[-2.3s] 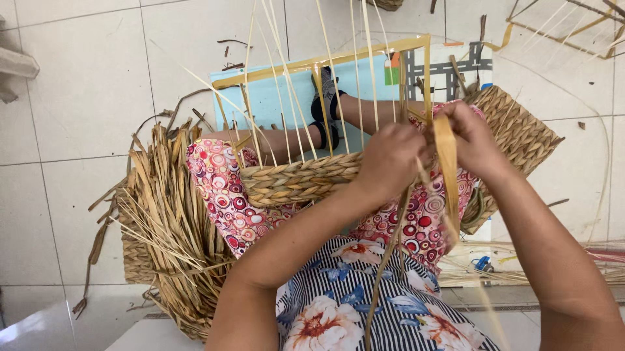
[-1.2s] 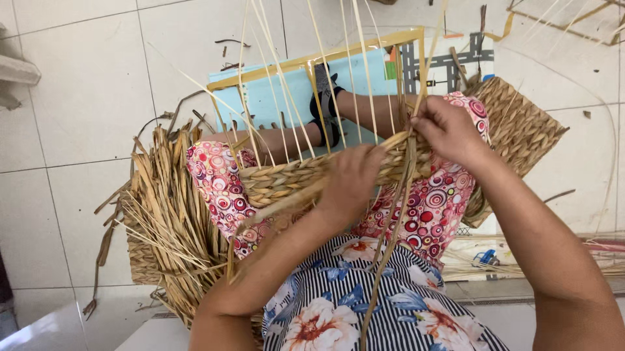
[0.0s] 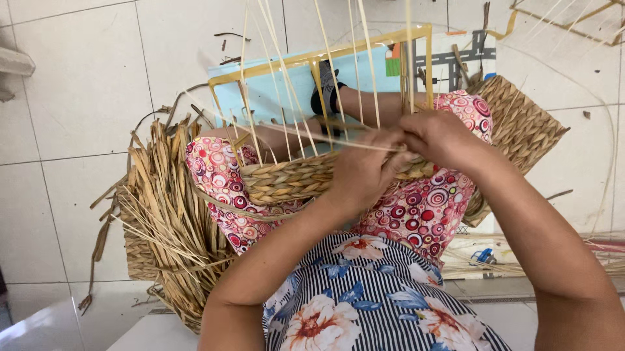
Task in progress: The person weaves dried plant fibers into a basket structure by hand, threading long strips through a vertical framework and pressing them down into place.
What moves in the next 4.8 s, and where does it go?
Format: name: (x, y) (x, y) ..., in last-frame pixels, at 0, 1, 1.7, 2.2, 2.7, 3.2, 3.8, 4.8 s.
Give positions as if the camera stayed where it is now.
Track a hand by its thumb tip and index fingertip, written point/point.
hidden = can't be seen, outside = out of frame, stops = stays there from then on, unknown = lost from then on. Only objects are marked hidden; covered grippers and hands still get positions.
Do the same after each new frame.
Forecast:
partly woven basket frame with upright stakes: (327, 144) (333, 138) (334, 136) (340, 141) (337, 136) (340, 131) stops
wide pale dried fiber strip: (244, 210) (294, 133) (284, 130) (271, 151) (277, 168) (273, 163) (274, 174) (269, 163)
thin brown dried fiber strip: (347, 125) hidden hidden hidden hidden hidden (324, 92) hidden
left hand: (403, 159)/(395, 144) (381, 165)/(382, 157) (379, 156)/(392, 151) (345, 121)/(346, 112) (366, 170)/(357, 152) (339, 146)/(341, 141) (369, 139)/(367, 141) (329, 153)/(331, 145)
right hand: (405, 142)/(409, 139) (386, 139)/(393, 137) (384, 144)/(388, 139) (391, 148)/(389, 138) (389, 133)/(387, 129) (387, 129)/(398, 124) (388, 150)/(388, 145) (367, 136)/(365, 129)

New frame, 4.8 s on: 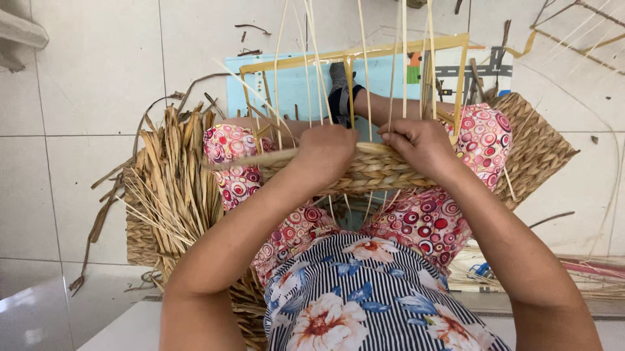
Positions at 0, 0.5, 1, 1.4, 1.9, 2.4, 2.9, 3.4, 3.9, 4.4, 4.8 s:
wide pale dried fiber strip: (283, 156) (284, 150) (296, 134) (292, 139) (292, 126) (274, 146) (267, 143) (257, 142) (338, 203) (324, 199) (325, 203)
thin brown dried fiber strip: hidden hidden (371, 181) (358, 187) (361, 184) (364, 175) (357, 142) (322, 93) (316, 85) (360, 78) (357, 149)
left hand: (345, 151)/(347, 144) (341, 154)/(344, 146) (359, 216)/(357, 201) (375, 139)/(377, 123) (366, 162)/(375, 153) (352, 152)/(343, 146) (339, 142)/(333, 139) (316, 160)/(317, 149) (307, 255)/(309, 250) (353, 111)/(348, 108) (346, 158)/(342, 155)
right hand: (384, 138)/(383, 131) (370, 156)/(378, 148) (380, 143)/(389, 137) (385, 151)/(391, 143) (377, 147)/(376, 142) (376, 139)/(372, 135) (375, 138)/(379, 133) (360, 142)/(367, 141) (358, 137)/(361, 133) (364, 134)/(362, 130) (371, 132)/(367, 126)

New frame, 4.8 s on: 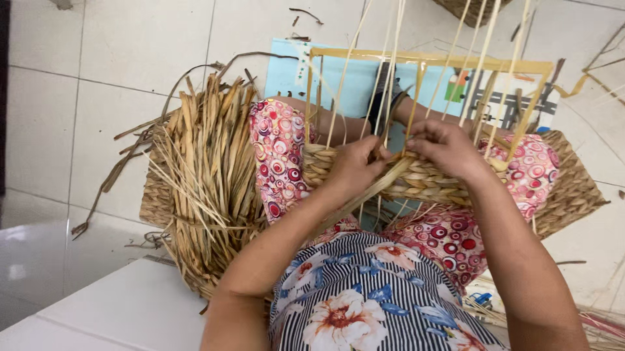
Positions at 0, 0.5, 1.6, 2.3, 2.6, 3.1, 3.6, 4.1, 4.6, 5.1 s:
partly woven basket frame with upright stakes: (410, 141) (427, 140) (415, 149) (419, 141) stops
wide pale dried fiber strip: (356, 202) (354, 213) (354, 213) (383, 187) (396, 175) (375, 182) (323, 185) (268, 188) (320, 113) (332, 172)
long golden dried fiber strip: hidden hidden (392, 126) (273, 171) (267, 164) (264, 188) (265, 186) (247, 201) (260, 207) (350, 217)
left hand: (384, 162)/(380, 158) (216, 133)/(214, 131) (293, 151)/(300, 137) (413, 152)/(406, 147) (404, 147)/(400, 146) (398, 145)/(397, 143) (401, 175)/(390, 154) (369, 146)/(371, 141) (386, 168)/(384, 151) (385, 122)/(383, 131)
right hand: (413, 142)/(409, 135) (442, 129)/(443, 119) (441, 144)/(441, 122) (437, 158)/(434, 151) (425, 158)/(420, 154) (411, 155)/(417, 147) (417, 154)/(416, 145) (400, 153)/(403, 145) (400, 151)/(404, 146) (405, 160)/(404, 152)

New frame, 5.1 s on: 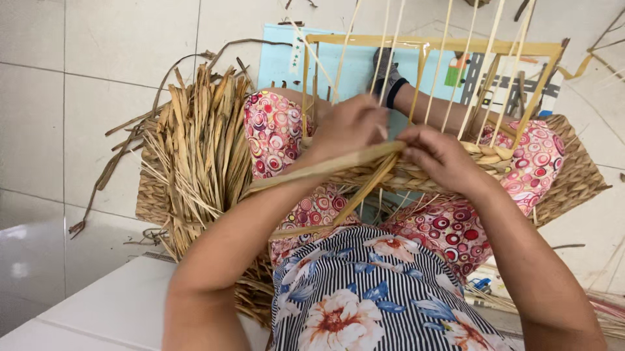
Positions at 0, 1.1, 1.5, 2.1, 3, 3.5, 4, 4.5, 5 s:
partly woven basket frame with upright stakes: (413, 132) (415, 131) (416, 131) (414, 128) (421, 130) (418, 132) (423, 132) (427, 130) (422, 128)
wide pale dried fiber strip: (327, 167) (287, 169) (308, 179) (339, 193) (334, 192) (336, 193) (324, 171) (312, 148) (299, 125)
long golden dried fiber strip: (347, 212) (269, 167) (241, 151) (306, 68) (284, 81) (253, 155) (241, 155) (235, 148) (219, 158)
left hand: (381, 113)/(379, 123) (378, 167)/(379, 152) (355, 145)/(366, 136) (371, 132)/(374, 131) (347, 147)/(347, 129) (213, 173)/(191, 180) (368, 166)/(368, 157) (342, 140)/(351, 134) (365, 131)/(372, 118)
right hand: (403, 152)/(401, 144) (396, 133)/(391, 128) (388, 136)/(396, 125) (387, 142)/(392, 137) (379, 146)/(375, 139) (382, 139)/(378, 132) (385, 135)/(381, 130) (370, 147)/(375, 133) (377, 144)/(384, 141)

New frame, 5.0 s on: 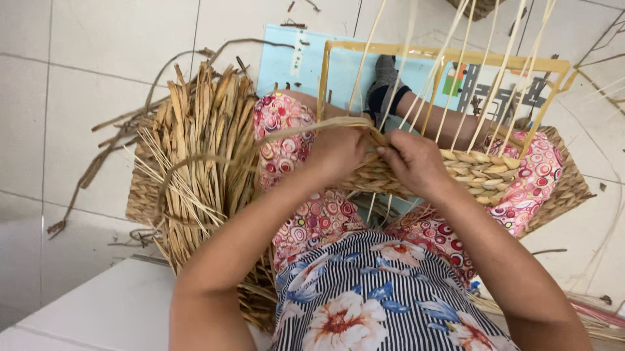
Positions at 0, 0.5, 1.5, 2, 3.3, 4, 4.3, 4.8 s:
wide pale dried fiber strip: (303, 129) (327, 128) (283, 143) (291, 143) (289, 161) (333, 161) (284, 183) hidden
long golden dried fiber strip: (220, 159) (238, 179) (233, 146) (247, 171) (310, 57) (279, 86) (294, 127) (274, 96)
left hand: (368, 137)/(376, 124) (381, 180)/(390, 172) (343, 162)/(344, 152) (350, 171)/(353, 160) (332, 109)/(341, 127) (315, 146)/(319, 138) (351, 164)/(351, 152) (320, 141)/(334, 135)
right hand: (380, 150)/(387, 148) (369, 148)/(374, 139) (375, 137)/(371, 131) (376, 137)/(372, 131) (372, 144)/(376, 134) (371, 133)/(369, 130) (373, 134)/(371, 131) (347, 150)/(355, 140)

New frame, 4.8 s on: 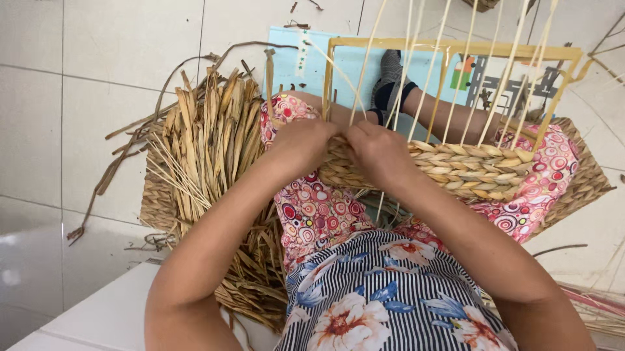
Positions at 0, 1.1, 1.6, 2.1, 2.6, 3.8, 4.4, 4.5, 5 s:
wide pale dried fiber strip: hidden (256, 140) (255, 145) (293, 147) (245, 144) (259, 142) (252, 142) stops
long golden dried fiber strip: (270, 98) (322, 189) (317, 190) (340, 159) hidden (317, 85) (414, 125) (424, 144) (431, 128)
left hand: (317, 140)/(331, 134) (338, 126)/(335, 129) (327, 140)/(324, 125) (320, 175)/(317, 164) (314, 140)/(299, 136) (329, 127)/(316, 117) (313, 128)/(315, 113) (317, 130)/(316, 125) (301, 122)/(299, 124)
right hand: (344, 148)/(351, 138) (358, 150)/(357, 145) (348, 147)/(343, 141) (345, 130)/(349, 130) (334, 139)/(336, 128) (342, 129)/(348, 122) (380, 114)/(383, 118) (374, 119)/(375, 126) (429, 109)/(422, 119)

